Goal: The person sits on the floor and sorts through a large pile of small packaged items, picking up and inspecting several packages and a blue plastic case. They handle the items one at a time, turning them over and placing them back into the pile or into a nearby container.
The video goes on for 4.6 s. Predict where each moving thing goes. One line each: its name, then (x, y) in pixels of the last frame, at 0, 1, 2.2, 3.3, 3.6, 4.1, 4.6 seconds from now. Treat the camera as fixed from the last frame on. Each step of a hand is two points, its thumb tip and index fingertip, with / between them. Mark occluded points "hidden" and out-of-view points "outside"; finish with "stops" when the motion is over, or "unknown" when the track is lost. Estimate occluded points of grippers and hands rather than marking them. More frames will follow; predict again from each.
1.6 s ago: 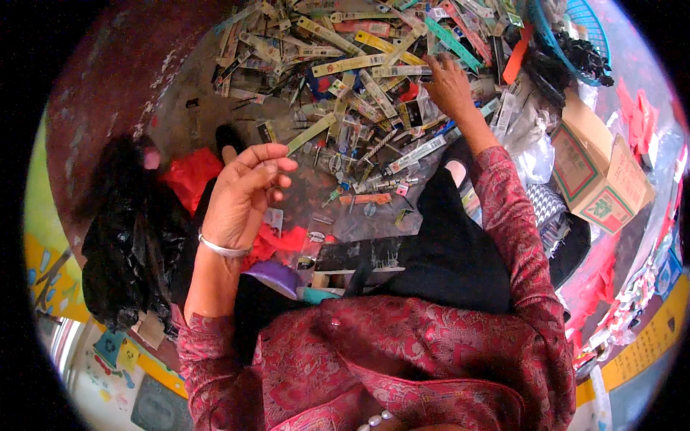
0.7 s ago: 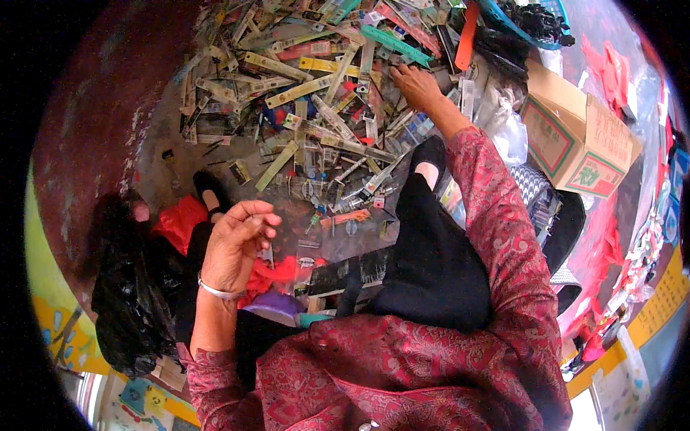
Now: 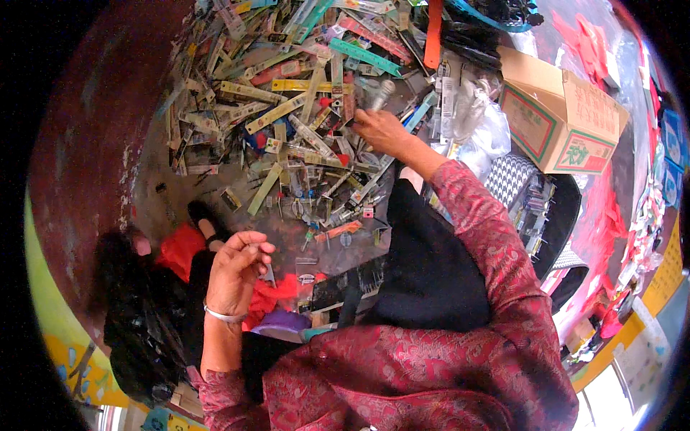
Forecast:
clear pack of black pen refills: hidden hidden (325, 98) (307, 133) (299, 145) (256, 232) (251, 239)
narrow beige refill sleeve: hidden hidden (322, 114) (284, 175) (288, 193) (290, 203) (291, 212)
left hand: (255, 245)/(261, 236) (259, 246)/(264, 237) (275, 239)/(276, 225) (281, 218)/(284, 203) (282, 223)/(277, 201) (244, 221)/(261, 198) (240, 225)/(253, 200)
right hand: (366, 133)/(362, 128) (383, 101)/(381, 97) (319, 116)/(317, 110) (301, 141)/(295, 130) (295, 167)/(292, 152) (256, 233)/(260, 231) (463, 98)/(487, 92)

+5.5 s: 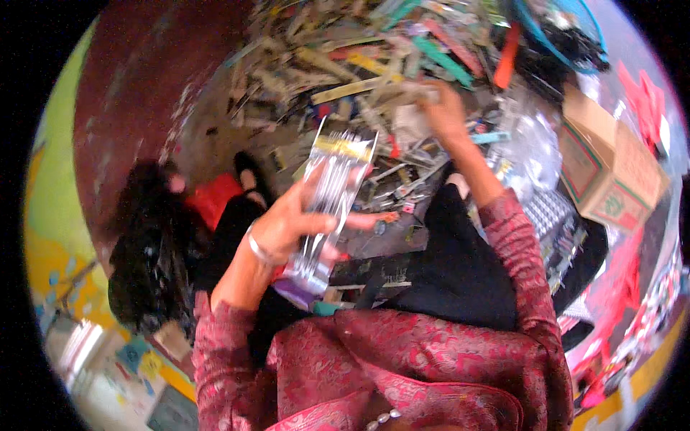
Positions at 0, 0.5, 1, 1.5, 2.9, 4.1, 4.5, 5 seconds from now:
clear pack of black pen refills: (329, 205) (326, 201) (356, 210) (364, 182) (315, 170) (354, 192) (348, 178) (332, 181)
white wiping cloth: (410, 111) (391, 117) (380, 174) (400, 136) (393, 178) (408, 175) (408, 162) (395, 130)
left hand: (343, 227)/(350, 165) (338, 225)/(349, 152) (373, 218)/(371, 166) (365, 209)/(380, 206) (324, 162)/(336, 142) (348, 238)/(373, 194) (352, 218)/(364, 164) (337, 176)/(345, 138)
right hand: (418, 99)/(421, 81) (390, 107)/(384, 101) (362, 147)/(358, 130) (390, 108)/(390, 96) (366, 149)/(371, 147) (392, 143)/(362, 116) (397, 128)/(371, 99) (403, 103)/(405, 73)

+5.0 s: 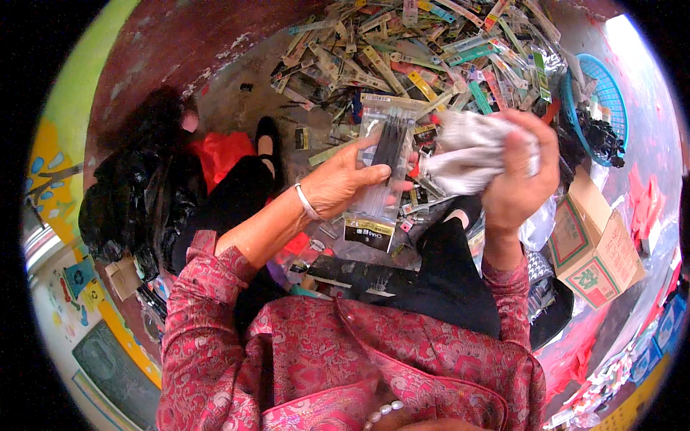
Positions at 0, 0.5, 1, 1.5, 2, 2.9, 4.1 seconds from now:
clear pack of black pen refills: (381, 172) (376, 181) (374, 182) (356, 180) (367, 174) (335, 156) (547, 349)
white wiping cloth: (474, 153) (467, 112) (389, 113) (375, 163) (381, 125) (413, 253) (493, 417)
left hand: (392, 170)/(402, 141) (387, 175)/(398, 139) (386, 197)/(393, 155) (366, 171)/(374, 135) (354, 117)/(386, 124) (316, 113)/(355, 117) (594, 388)/(598, 342)
right hand: (485, 136)/(492, 115) (465, 94)/(470, 82) (403, 127)/(396, 112) (378, 175)/(374, 165) (374, 148)/(376, 137) (360, 213)/(359, 203) (514, 357)/(515, 348)

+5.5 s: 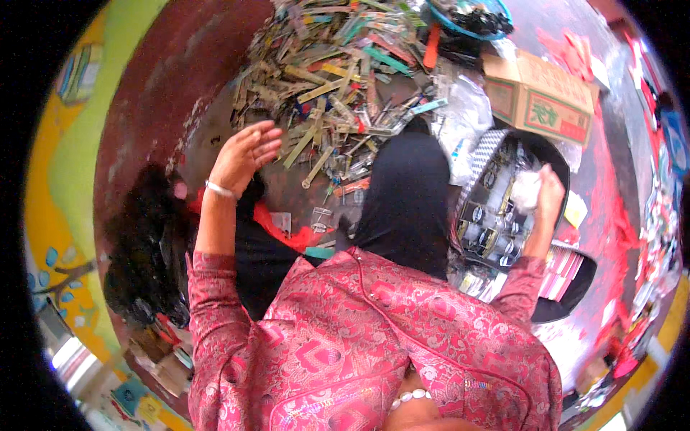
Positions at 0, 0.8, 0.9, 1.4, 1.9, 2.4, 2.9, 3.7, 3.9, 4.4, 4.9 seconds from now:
clear pack of black pen refills with oval label: hidden hidden hidden hidden (433, 83) (311, 110) (294, 147) (306, 153) (314, 139) (272, 108) (243, 109)
white wiping cloth: (526, 190) (438, 86) (446, 85) (444, 78) (445, 79) (445, 79) (431, 78) (283, 121) (333, 56) (255, 136) (282, 142)
left hand: (257, 132)/(270, 124) (246, 144)/(256, 138) (257, 140)/(267, 136) (279, 143)/(287, 141) (282, 145)/(290, 144) (279, 128)/(298, 134) (290, 130)/(303, 130) (316, 130)/(315, 110) (317, 140)/(318, 110) (251, 102)/(271, 86) (222, 101)/(237, 80)
right hand: (542, 170)/(537, 171) (458, 84)/(461, 86) (467, 91)/(465, 90) (462, 91)/(468, 87) (431, 87)/(436, 84) (326, 116)/(311, 108) (412, 94)/(415, 76) (312, 117)/(296, 111) (344, 63)/(337, 57) (284, 129)/(258, 128) (304, 133)/(284, 133)

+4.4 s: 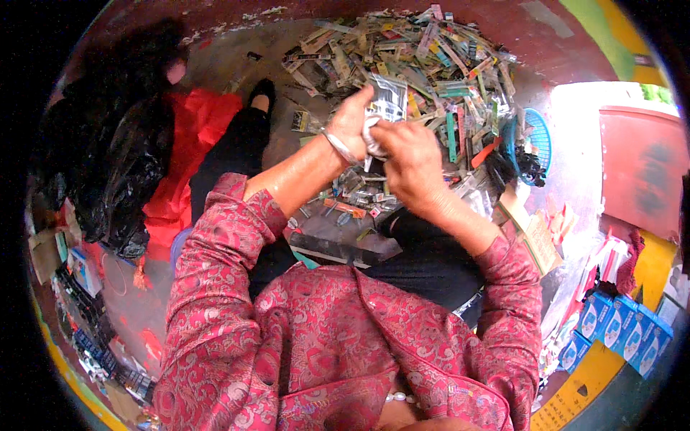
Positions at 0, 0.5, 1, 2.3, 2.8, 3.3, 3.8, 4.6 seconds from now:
clear pack of black pen refills with oval label: (386, 113) (373, 90) (400, 107) (413, 154) (467, 102) (376, 105) (385, 166) (418, 110)
white wiping cloth: (374, 138) (390, 168) (425, 151) (486, 125) (488, 154) (408, 124) (398, 109) (435, 152)
left hand: (374, 87)/(406, 96) (362, 59)/(399, 64) (388, 72)/(416, 86) (392, 193)/(426, 156) (373, 83)/(387, 92) (388, 73)/(417, 76) (392, 160)/(421, 136) (398, 133)/(406, 68)
right hand: (398, 156)/(380, 130) (417, 181)/(405, 167) (417, 115)/(406, 108) (494, 110)/(488, 107) (494, 116)/(486, 112) (388, 159)/(388, 125) (425, 114)/(424, 101) (429, 115)/(429, 109)

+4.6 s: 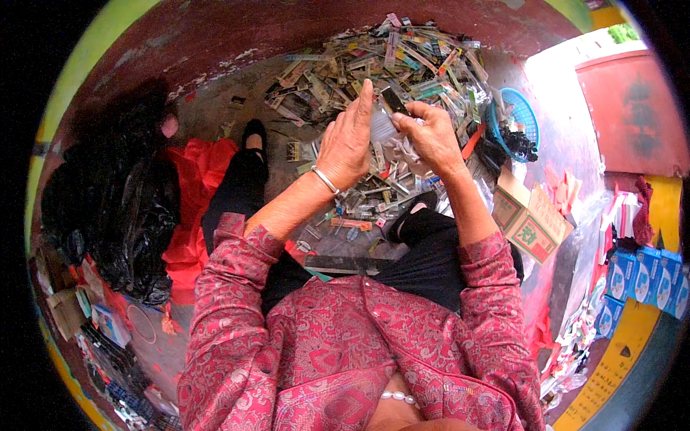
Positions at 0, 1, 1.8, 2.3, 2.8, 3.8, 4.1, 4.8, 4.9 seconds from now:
clear pack of black pen refills with oval label: (386, 119) (361, 170) (367, 168) (369, 153) (368, 134) (341, 109) (378, 92) (369, 107) (363, 176)
white wiping cloth: (410, 151) (447, 118) (430, 116) (439, 133) (413, 182) (410, 161) hidden hidden hidden
left hand: (375, 142)/(365, 84) (362, 113)/(376, 116) (359, 119)/(378, 124) (347, 105)/(374, 114) (348, 94)/(383, 99) (318, 80)/(349, 71) (337, 84)/(360, 84) (349, 109)/(379, 106) (367, 125)/(394, 131)
right hand: (397, 120)/(397, 115) (447, 91)/(441, 102) (441, 100)/(440, 89) (437, 99)/(435, 110) (376, 144)/(373, 154) (399, 130)/(392, 141) (386, 139)/(392, 138) (342, 144)/(348, 134) (377, 114)/(383, 108)

